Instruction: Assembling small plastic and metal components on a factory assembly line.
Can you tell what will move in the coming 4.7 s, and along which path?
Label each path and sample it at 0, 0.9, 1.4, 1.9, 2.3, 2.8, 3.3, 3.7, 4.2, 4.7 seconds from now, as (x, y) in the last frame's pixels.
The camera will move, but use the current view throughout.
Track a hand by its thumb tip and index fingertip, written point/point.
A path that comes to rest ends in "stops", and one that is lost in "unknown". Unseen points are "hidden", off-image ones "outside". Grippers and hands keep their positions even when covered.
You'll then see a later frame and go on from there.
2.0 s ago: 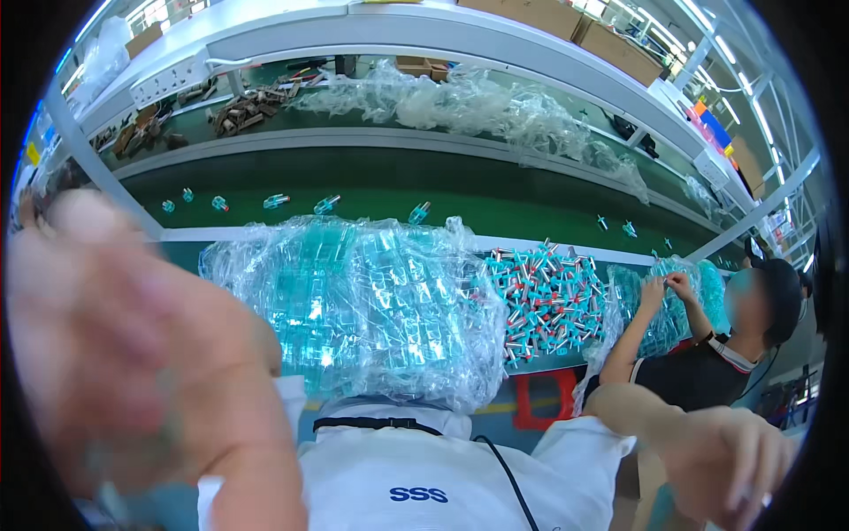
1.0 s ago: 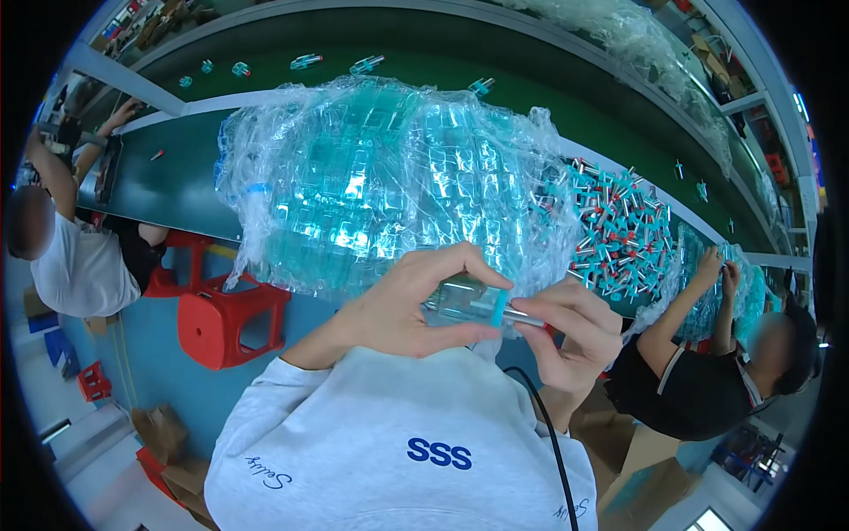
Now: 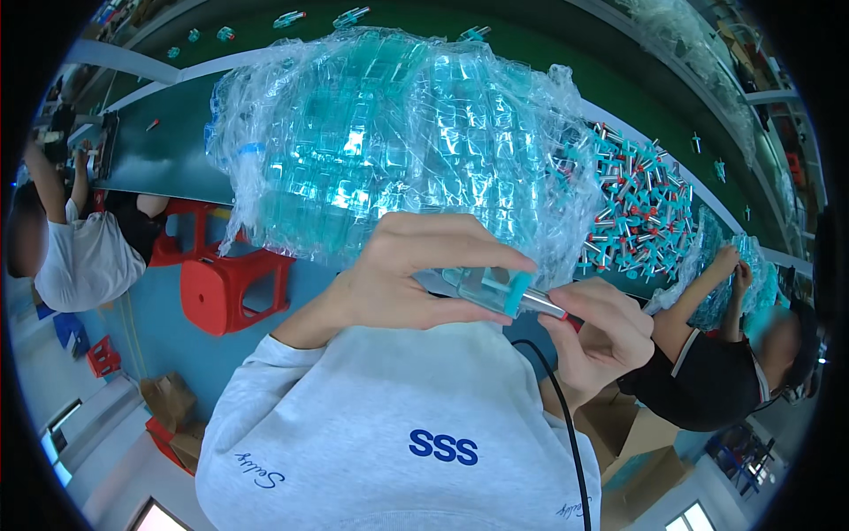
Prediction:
clear teal plastic housing: (482, 285) (485, 295) (482, 293) (498, 289) (491, 294) (500, 257) (468, 23) (489, 17) (467, 16) (431, 18)
teal insert with red-tipped metal tube: (531, 299) (521, 301) (516, 296) (524, 305) (509, 309) (518, 268) (478, 21) (497, 15) (475, 16) (438, 20)
teal insert with red-tipped metal tube: (696, 142) (696, 142) (696, 142) (696, 142) (696, 142) (696, 142) (696, 142) (682, 133) (639, 53) (533, 188)
left hand: (499, 317)/(524, 262) (495, 325)/(525, 265) (499, 321)/(525, 260) (488, 297)/(512, 273) (482, 295)/(502, 276) (484, 270)/(504, 248) (473, 42)/(468, 28) (492, 38)/(492, 28) (481, 15)/(466, 19) (416, 60)/(430, 33)
right hand: (545, 312)/(563, 293) (530, 312)/(551, 295) (526, 306)/(541, 287) (512, 316)/(535, 285) (498, 314)/(522, 285) (516, 279)/(528, 254) (586, 195)/(625, 151) (670, 135)/(674, 134) (635, 65)/(644, 60) (523, 200)/(540, 183)

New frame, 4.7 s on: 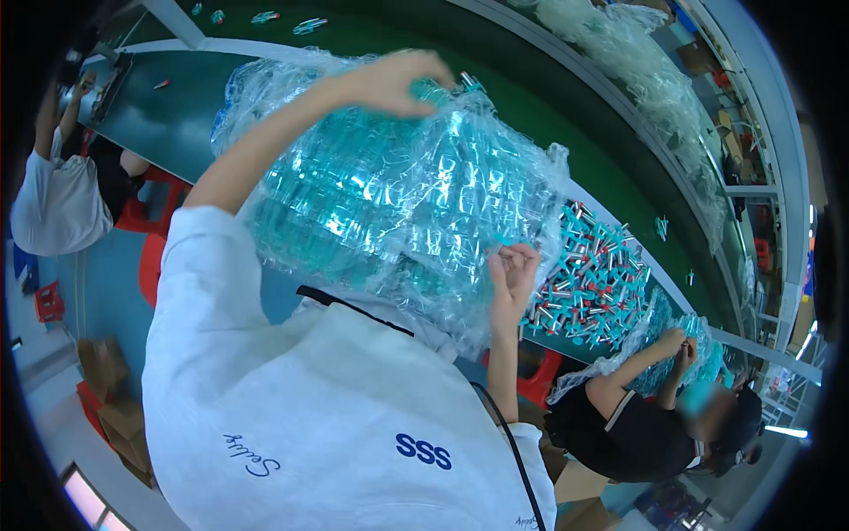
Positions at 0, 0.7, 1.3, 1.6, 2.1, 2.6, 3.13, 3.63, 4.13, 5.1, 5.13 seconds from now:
clear teal plastic housing: (427, 92) (403, 97) (269, 2) (437, 240) (482, 327) (487, 328) (483, 334) (486, 335) (497, 350) stops
teal insert with red-tipped metal tube: (505, 252) (491, 251) (547, 268) (580, 323) (538, 354) (536, 349) (529, 351) (529, 349) (540, 368) stops
left hand: (430, 108)/(449, 85) (384, 106)/(404, 89) (252, 8)/outside (442, 280)/(466, 212) (475, 374)/(505, 308) (478, 370)/(511, 304) (481, 369)/(507, 316) (487, 364)/(515, 320) (486, 372)/(520, 330) (485, 384)/(520, 331) (485, 384)/(520, 331)
right hand: (493, 260)/(512, 248) (475, 260)/(496, 248) (542, 278)/(548, 257) (574, 334)/(588, 312) (529, 367)/(555, 350) (523, 362)/(549, 343) (517, 362)/(539, 349) (516, 360)/(539, 346) (533, 377)/(555, 364) (529, 378)/(548, 363) (528, 378)/(548, 363)

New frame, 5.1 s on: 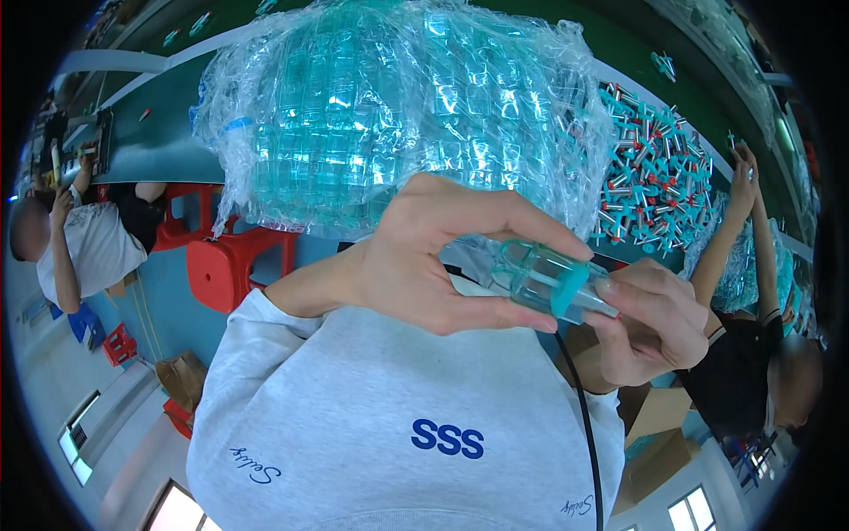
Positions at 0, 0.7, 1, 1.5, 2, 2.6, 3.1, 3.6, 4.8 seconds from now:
clear teal plastic housing: (537, 276) (537, 272) (534, 268) (540, 256) (533, 264) (525, 237) (524, 236) (476, 8) outside
teal insert with red-tipped metal tube: (581, 293) (576, 288) (572, 286) (570, 281) (556, 284) (544, 261) (542, 254) (513, 9) outside
teal insert with red-tipped metal tube: (732, 141) (732, 141) (732, 141) (732, 141) (732, 141) (732, 141) (732, 141) (732, 141) outside
left hand: (527, 321)/(562, 241) (528, 322)/(566, 240) (525, 320)/(567, 239) (522, 269)/(555, 245) (513, 275)/(542, 240) (506, 243)/(530, 231) (511, 258)/(530, 221) (507, 63)/(505, 23) (395, 69)/(392, 29)
right hand: (585, 307)/(607, 283) (586, 302)/(608, 285) (573, 298)/(599, 278) (545, 298)/(573, 255) (545, 293)/(564, 262) (550, 285)/(550, 249) (517, 267)/(545, 237) (560, 125)/(608, 57) (586, 0)/(602, 5)

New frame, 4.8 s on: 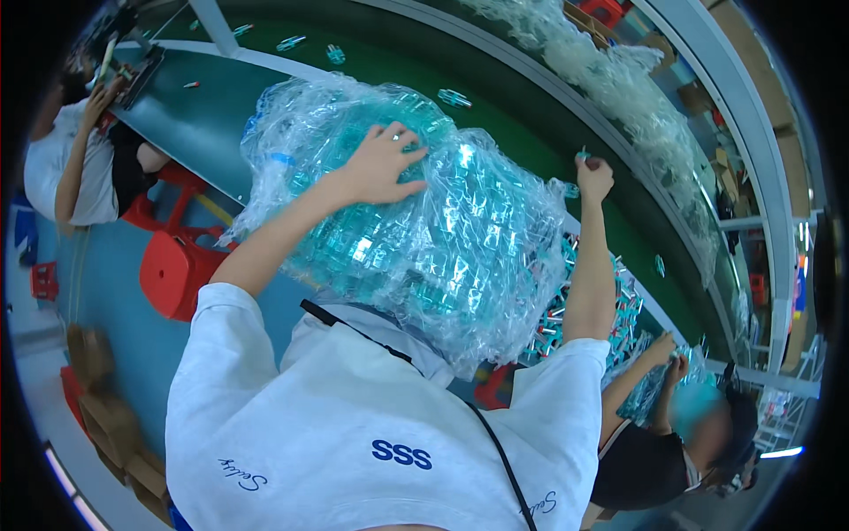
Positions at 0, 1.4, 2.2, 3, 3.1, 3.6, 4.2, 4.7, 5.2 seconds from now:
clear teal plastic housing: hidden hidden (364, 140) (426, 340) (415, 333) (441, 301) (476, 336) stops
teal insert with red-tipped metal tube: (584, 157) (507, 250) (510, 251) (568, 267) (587, 283) (538, 313) (516, 347) (508, 350) (510, 349)
left hand: (417, 178)/(429, 144) (442, 85)/(452, 83) (357, 151)/(374, 151) (406, 329)/(426, 344) (414, 334)/(421, 352) (445, 327)/(455, 292) (470, 359)/(508, 319) (470, 369)/(505, 329) (471, 368)/(504, 328)
right hand: (577, 157)/(587, 162) (505, 250)/(511, 234) (504, 252)/(509, 238) (576, 276)/(575, 261) (600, 290)/(599, 275) (527, 331)/(535, 308) (521, 356)/(529, 340) (509, 357)/(517, 348) (506, 358)/(518, 343)

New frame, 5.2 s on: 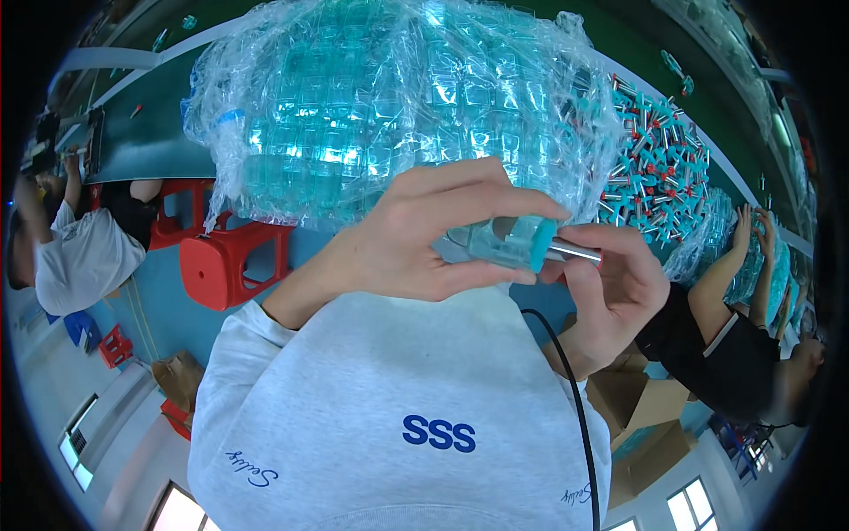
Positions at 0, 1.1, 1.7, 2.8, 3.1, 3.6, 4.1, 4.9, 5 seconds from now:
clear teal plastic housing: (505, 242) (515, 249) (509, 244) (512, 238) (512, 242) (521, 250) (515, 247) (513, 219) (515, 220)
teal insert with red-tipped metal tube: (556, 248) (559, 259) (551, 249) (551, 246) (554, 248) (545, 272) (536, 268) (538, 207) (540, 212)
left hand: (511, 279)/(543, 213) (528, 297)/(561, 218) (530, 292)/(562, 212) (531, 282)/(562, 215) (521, 284)/(561, 207) (502, 249)/(534, 225) (497, 246)/(522, 226) (509, 257)/(511, 203) (511, 256)/(509, 204)
right hand: (558, 257)/(570, 233) (561, 278)/(589, 258) (555, 277)/(586, 252) (577, 270)/(589, 250) (573, 264)/(589, 239) (520, 284)/(551, 250) (516, 279)/(549, 249) (483, 273)/(545, 150) (486, 274)/(538, 158)

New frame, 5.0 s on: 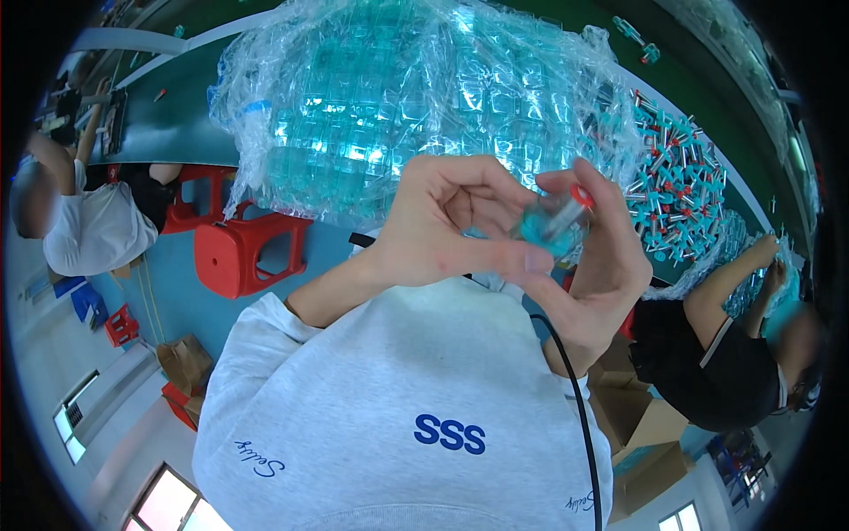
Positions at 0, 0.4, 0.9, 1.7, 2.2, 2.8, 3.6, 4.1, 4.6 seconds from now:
clear teal plastic housing: (537, 226) (549, 242) outside outside outside hidden hidden hidden hidden
teal insert with red-tipped metal tube: (562, 219) (572, 261) outside outside outside hidden hidden hidden hidden
clear teal plastic housing: hidden hidden hidden hidden hidden (340, 189) (330, 204) (316, 204) (306, 176)
teal insert with red-tipped metal tube: hidden hidden hidden hidden (623, 216) (623, 214) (653, 241) (347, 121) (384, 57)
left hand: (530, 262)/(532, 210) (525, 258)/(548, 220) outside (457, 97)/(453, 40) (378, 165)/(375, 117) (351, 201)/(346, 165) (344, 201)/(337, 185) (337, 208)/(321, 205) (305, 190)/(283, 156)
right hand: (504, 277)/(562, 167) (529, 268)/(557, 211) (583, 245)/(626, 216) (627, 250)/(633, 239) (620, 225)/(625, 208) (625, 223)/(630, 209) (650, 240)/(658, 224) (363, 125)/(354, 111) (400, 78)/(398, 53)

